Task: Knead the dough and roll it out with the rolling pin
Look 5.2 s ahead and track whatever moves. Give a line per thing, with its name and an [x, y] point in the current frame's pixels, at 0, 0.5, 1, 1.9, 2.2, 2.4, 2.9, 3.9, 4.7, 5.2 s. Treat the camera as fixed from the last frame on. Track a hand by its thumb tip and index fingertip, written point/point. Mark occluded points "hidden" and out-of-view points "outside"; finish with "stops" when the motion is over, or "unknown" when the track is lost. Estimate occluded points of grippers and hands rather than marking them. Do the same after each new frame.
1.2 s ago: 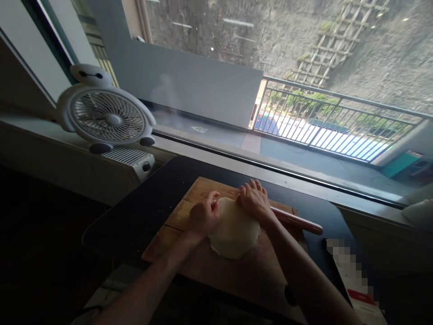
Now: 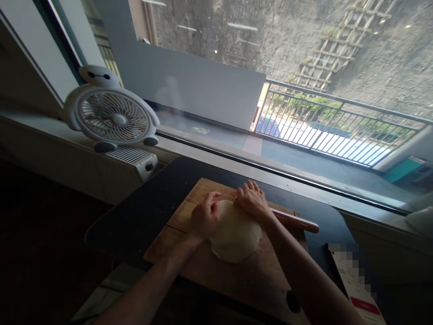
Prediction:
flat round of pale dough: [235, 232] [235, 233] [234, 233] [225, 234] [232, 234] [229, 234] [229, 238] [233, 236] stops
wooden rolling pin: [276, 215] [274, 212] [272, 214] [272, 234] [267, 212] [270, 226] [265, 221] [264, 216] stops
left hand: [219, 202]/[220, 195] [219, 202]/[220, 195] [219, 202]/[220, 195] [214, 201]/[217, 193] [226, 199]/[221, 204] [214, 206]/[214, 213] [213, 213]/[211, 198] stops
right hand: [238, 193]/[241, 189] [239, 190]/[241, 188] [238, 193]/[241, 187] [233, 223]/[233, 206] [248, 184]/[242, 188] [244, 202]/[239, 208] [230, 202]/[229, 196] [225, 201]/[225, 194] [225, 195]/[225, 190] [226, 189]/[229, 186]

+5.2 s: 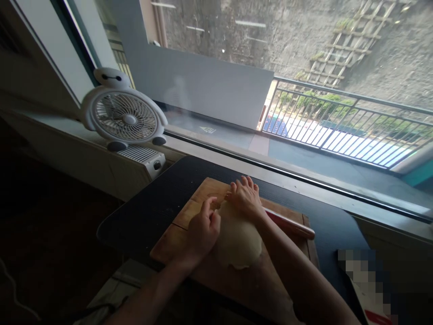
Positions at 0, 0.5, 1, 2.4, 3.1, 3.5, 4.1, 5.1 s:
flat round of pale dough: [238, 237] [232, 236] [237, 233] [231, 238] [235, 227] [241, 231] [235, 234] [238, 242]
wooden rolling pin: [271, 215] [284, 245] [282, 222] [275, 226] [289, 247] [289, 230] [284, 239] [279, 236]
left hand: [217, 212]/[216, 198] [235, 189]/[231, 186] [217, 209]/[218, 199] [215, 209]/[217, 199] [229, 200]/[228, 207] [223, 215]/[222, 199] stops
right hand: [232, 189]/[235, 187] [256, 219]/[243, 221] [247, 187]/[248, 188] [234, 199]/[232, 190] [251, 219]/[248, 204] [251, 195]/[252, 188] [244, 203]/[243, 193] [234, 196]/[233, 187]

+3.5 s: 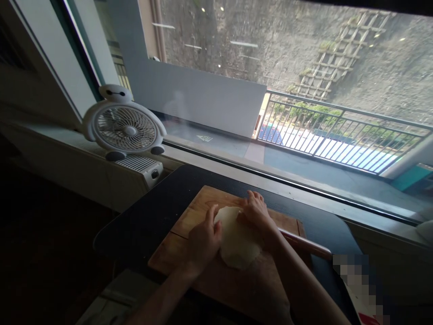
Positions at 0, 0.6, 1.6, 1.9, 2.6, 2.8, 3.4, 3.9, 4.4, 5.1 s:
flat round of pale dough: [237, 237] [232, 240] [235, 249] [237, 238] [233, 238] [235, 230] [230, 238] [230, 238] [231, 241] [241, 240]
wooden rolling pin: [283, 235] [279, 244] [274, 241] [278, 232] [279, 238] [290, 246] [274, 239] [271, 234] [268, 230] [282, 239]
left hand: [220, 221]/[219, 206] [219, 223]/[218, 206] [219, 223]/[219, 207] [220, 222]/[218, 206] [230, 200]/[226, 201] [227, 203]/[226, 208] [217, 221]/[217, 207] [217, 222]/[218, 207] [218, 223]/[218, 208] [223, 227]/[219, 208]
right hand: [247, 201]/[248, 195] [240, 210]/[239, 200] [231, 203]/[229, 194] [245, 188]/[246, 187] [248, 208]/[249, 217] [259, 219]/[259, 231] [240, 216]/[239, 210] [234, 214]/[234, 206] [233, 207]/[232, 203] [255, 209]/[255, 218]

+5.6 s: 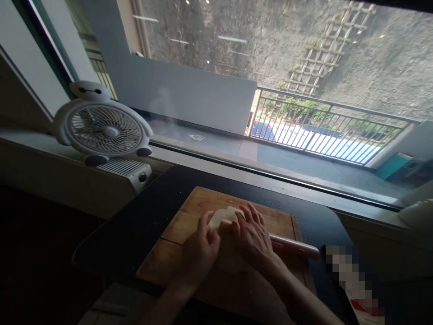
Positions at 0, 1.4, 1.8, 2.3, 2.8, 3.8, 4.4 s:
flat round of pale dough: [230, 243] [233, 252] [235, 239] [231, 242] [226, 256] [229, 258] [231, 242]
wooden rolling pin: [269, 239] [261, 231] [264, 218] [266, 238] [253, 240] [249, 233] [255, 220]
left hand: [214, 231]/[212, 213] [214, 232]/[214, 214] [219, 212]/[214, 202] [212, 233]/[204, 216] [212, 242]/[208, 222] stops
right hand: [236, 216]/[235, 209] [227, 205]/[226, 203] [239, 187]/[240, 196] [245, 211]/[245, 220] [226, 214]/[225, 207] [218, 210]/[218, 204] [230, 191]/[231, 195]

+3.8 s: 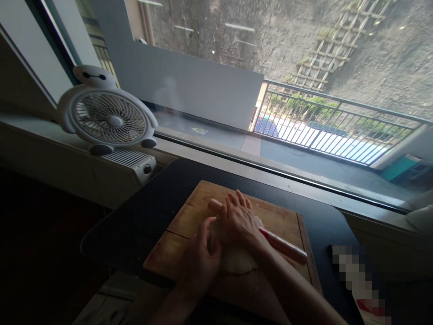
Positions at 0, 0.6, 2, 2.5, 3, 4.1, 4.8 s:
flat round of pale dough: [236, 255] [238, 239] [235, 228] stops
wooden rolling pin: [256, 230] [261, 217] [272, 217] [271, 219] [271, 218] [268, 214] [273, 223]
left hand: [218, 239]/[214, 219] [218, 238]/[214, 218] [219, 214]/[216, 205] [218, 215]/[215, 205] [218, 215]/[215, 206] [218, 215]/[215, 206] [222, 200]/[219, 198]
right hand: [225, 205]/[224, 199] [237, 187]/[238, 191] [239, 192]/[241, 192] [237, 190]/[238, 190] [233, 191]/[236, 186] [233, 182]/[235, 181] [251, 206]/[252, 209]

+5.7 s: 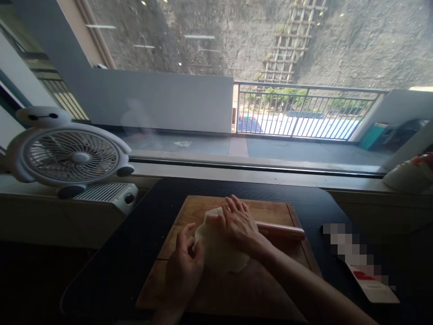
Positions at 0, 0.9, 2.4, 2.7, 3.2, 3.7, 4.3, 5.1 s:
flat round of pale dough: [221, 243] [228, 243] [228, 261] [226, 264] [225, 270] [228, 258] [229, 256] [229, 253]
wooden rolling pin: [256, 227] [252, 213] [254, 223] [249, 222] [247, 223] [247, 216] [268, 230] [257, 219]
left hand: [203, 240]/[195, 225] [208, 240]/[205, 221] [203, 242]/[198, 223] stops
right hand: [223, 216]/[223, 205] [221, 196]/[226, 203] [207, 219]/[209, 210] [201, 220]/[204, 212] [199, 231]/[196, 219] [198, 218]/[199, 206] [243, 222]/[247, 230] [230, 202]/[229, 198]

